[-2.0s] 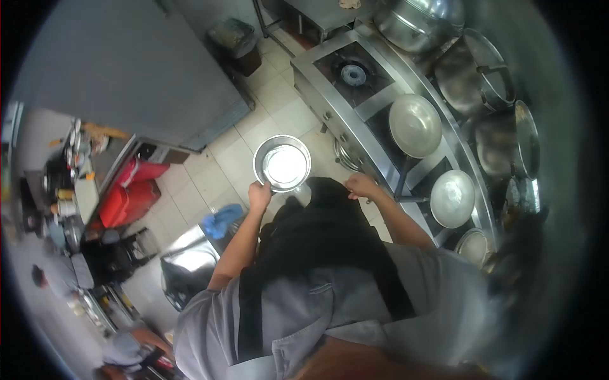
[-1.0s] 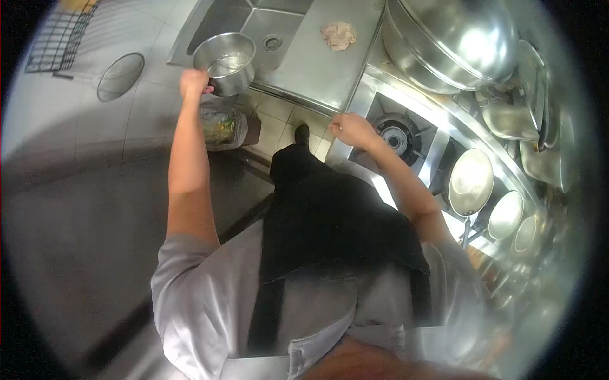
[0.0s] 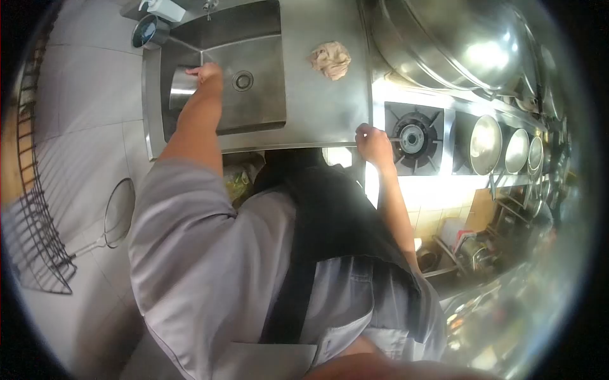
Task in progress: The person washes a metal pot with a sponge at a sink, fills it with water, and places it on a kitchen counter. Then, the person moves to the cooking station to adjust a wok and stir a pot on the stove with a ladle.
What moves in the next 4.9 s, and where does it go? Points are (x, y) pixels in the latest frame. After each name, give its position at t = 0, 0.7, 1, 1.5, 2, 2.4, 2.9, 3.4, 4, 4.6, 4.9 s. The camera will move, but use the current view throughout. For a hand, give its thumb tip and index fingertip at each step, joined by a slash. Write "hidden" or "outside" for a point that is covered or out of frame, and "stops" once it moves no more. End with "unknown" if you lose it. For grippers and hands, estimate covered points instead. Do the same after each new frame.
small steel pot: (185, 88) (267, 92) (268, 85) (262, 78) stops
blue and green sponge: (147, 33) (147, 33) (147, 33) (147, 33) (147, 33) (147, 33) (147, 33) (150, 29) (154, 27) (146, 20) (146, 21)
left hand: (211, 82)/(207, 77) (248, 99)/(249, 102) (244, 79)/(243, 83) outside (231, 21)/(242, 17) (227, 64)/(230, 63) (220, 86)/(220, 85) (144, 33)/(147, 29) (148, 30)/(148, 32) outside outside
right hand: (361, 133)/(360, 132) (331, 126)/(328, 125) (327, 131)/(323, 131) (248, 115)/(253, 115) (271, 126)/(276, 125) (258, 110)/(261, 113) (226, 27)/(221, 27) (215, 75)/(216, 79) (149, 22)/(152, 24) (147, 12)/(143, 13) (148, 12)/(145, 15)

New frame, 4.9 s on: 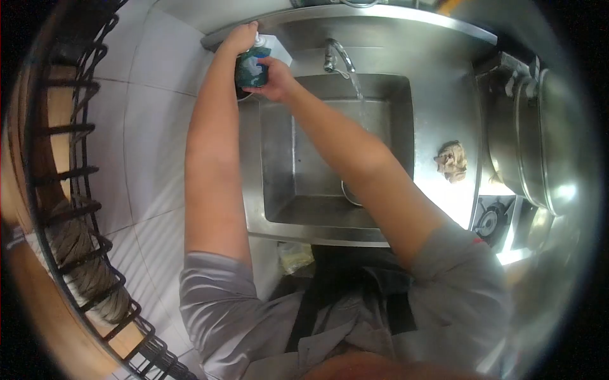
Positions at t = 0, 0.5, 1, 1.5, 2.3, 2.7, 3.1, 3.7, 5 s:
small steel pot: (350, 192) (350, 192) (350, 192) (366, 180) (359, 177) (357, 177) (361, 179) (349, 158) (357, 161)
blue and green sponge: (252, 68) (258, 69) (363, 151) (364, 147) (358, 143) (371, 162) (347, 138) (367, 147) (350, 136)
left hand: (256, 22)/(255, 31) (252, 26)/(249, 31) (307, 120)/(303, 123) (350, 172)/(348, 169) (338, 166)/(332, 169) (336, 173)/(332, 177) (340, 164)/(337, 166) (324, 160)/(317, 168) (327, 161)/(325, 164)
right hand: (260, 59)/(251, 60) (261, 59)/(251, 59) (367, 139)/(359, 140) (360, 154)/(361, 140) (358, 152)/(362, 146) (369, 158)/(381, 163) (354, 150)/(353, 135) (369, 144)/(376, 150) (358, 154)/(350, 146)

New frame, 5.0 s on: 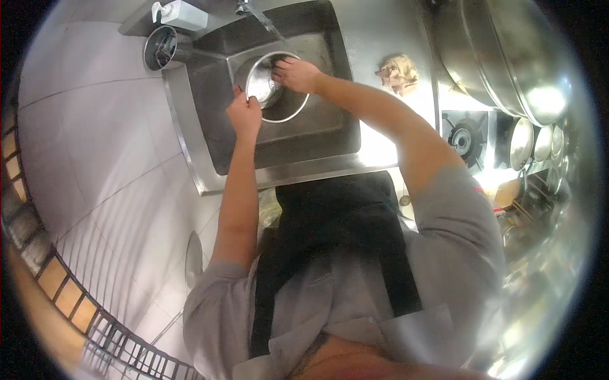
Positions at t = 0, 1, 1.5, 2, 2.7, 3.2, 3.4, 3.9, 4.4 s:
small steel pot: (275, 87) (283, 83) (285, 84) (287, 90) (296, 88) (311, 90) (314, 102) (310, 96) (298, 120)
blue and green sponge: (279, 70) (266, 100) (276, 68) (271, 81) hidden hidden hidden hidden hidden
left hand: (250, 97)/(249, 101) (259, 93)/(257, 95) (258, 102)/(260, 106) (257, 103)/(257, 111) (250, 93)/(255, 106) (266, 83)/(259, 93) (266, 86)/(260, 96) (267, 106)/(265, 104) (255, 95)/(253, 92)
right hand: (286, 85)/(276, 79) (261, 109)/(255, 105) (278, 75)/(274, 68) (279, 87)/(280, 84) (253, 106)/(256, 104) (294, 124)/(280, 105) (306, 124)/(288, 106) (285, 123)/(285, 117) (299, 123)/(287, 114)

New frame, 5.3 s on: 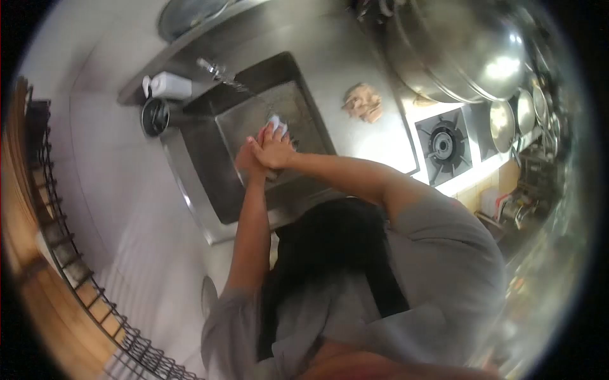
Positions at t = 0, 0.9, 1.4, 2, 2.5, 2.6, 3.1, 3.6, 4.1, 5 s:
small steel pot: (277, 152) (272, 144) (265, 140) (270, 148) (251, 143) (249, 142) (253, 156) (226, 153) (237, 140) (269, 110)
blue and green sponge: (277, 126) (242, 142) (250, 143) (253, 120) (246, 101) (252, 105) (242, 125) (187, 115) (153, 121) (153, 121)
left hand: (260, 135)/(253, 150) (250, 140)/(255, 138) (232, 146)/(239, 142) (231, 149)/(241, 148) (221, 147)/(233, 145) (219, 147)/(232, 145) (231, 155)/(243, 161) (209, 152)/(217, 162) (233, 134)/(231, 138) (250, 90)/(252, 98)
right hand: (253, 139)/(279, 124) (246, 146)/(240, 131) (255, 160)/(245, 144) (254, 107)/(251, 114) (251, 111)/(250, 103) (255, 109)/(255, 106) (240, 123)/(239, 118) (177, 122)/(180, 113) (240, 81)/(236, 78) (275, 94)/(273, 89)

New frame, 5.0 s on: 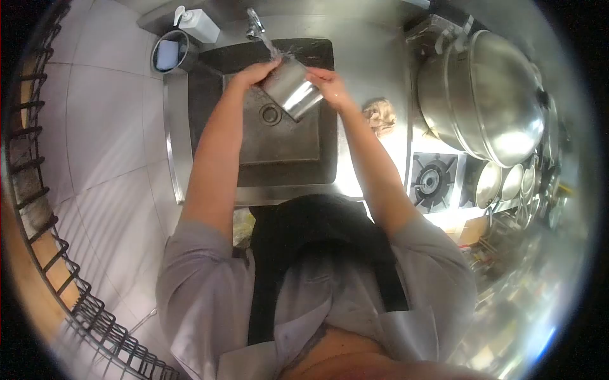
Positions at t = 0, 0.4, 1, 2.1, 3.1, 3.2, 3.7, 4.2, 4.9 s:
small steel pot: (292, 88) (286, 91) (268, 88) (289, 84) (295, 49) (296, 50) (285, 65) (273, 75) (293, 101)
left hand: (281, 62)/(277, 70) (258, 65)/(263, 69) (242, 94)/(240, 77) (279, 58)/(280, 51) (270, 54)/(272, 53) (263, 48)/(262, 44) (262, 69)/(261, 60) (249, 81)/(245, 77) (235, 91)/(231, 97)
right hand: (307, 76)/(306, 70) (299, 94)/(291, 88) (269, 48)/(262, 49) (307, 71)/(316, 41) (313, 63)/(330, 32) (317, 63)/(333, 30) (312, 69)/(327, 47) (277, 112)/(274, 103) (287, 96)/(289, 92)

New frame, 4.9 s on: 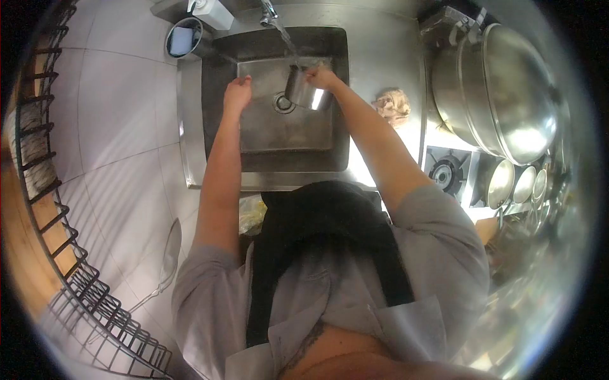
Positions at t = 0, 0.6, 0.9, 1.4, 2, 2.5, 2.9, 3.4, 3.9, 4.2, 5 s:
small steel pot: (306, 88) (287, 106) (287, 89) (292, 61) (286, 56) (287, 54) (294, 55) (293, 61) (294, 61) (293, 63) (288, 62)
left hand: (248, 76)/(244, 82) (229, 73)/(230, 76) (240, 86)/(240, 89) (278, 76)/(283, 77) (272, 76)/(270, 75) (254, 71)/(264, 73) (247, 98)/(265, 102) (247, 113)/(265, 116) (251, 111)/(268, 114) (251, 115)/(267, 119) (275, 82)/(286, 80)
right hand: (301, 83)/(302, 79) (307, 80)/(304, 83) (282, 95)/(282, 90) (301, 97)/(295, 92) (313, 69)/(339, 59) (309, 65)/(316, 55) (315, 66)/(331, 59) (319, 70)/(337, 56) (321, 72)/(336, 60) (321, 73)/(337, 59) (333, 57)/(343, 54)

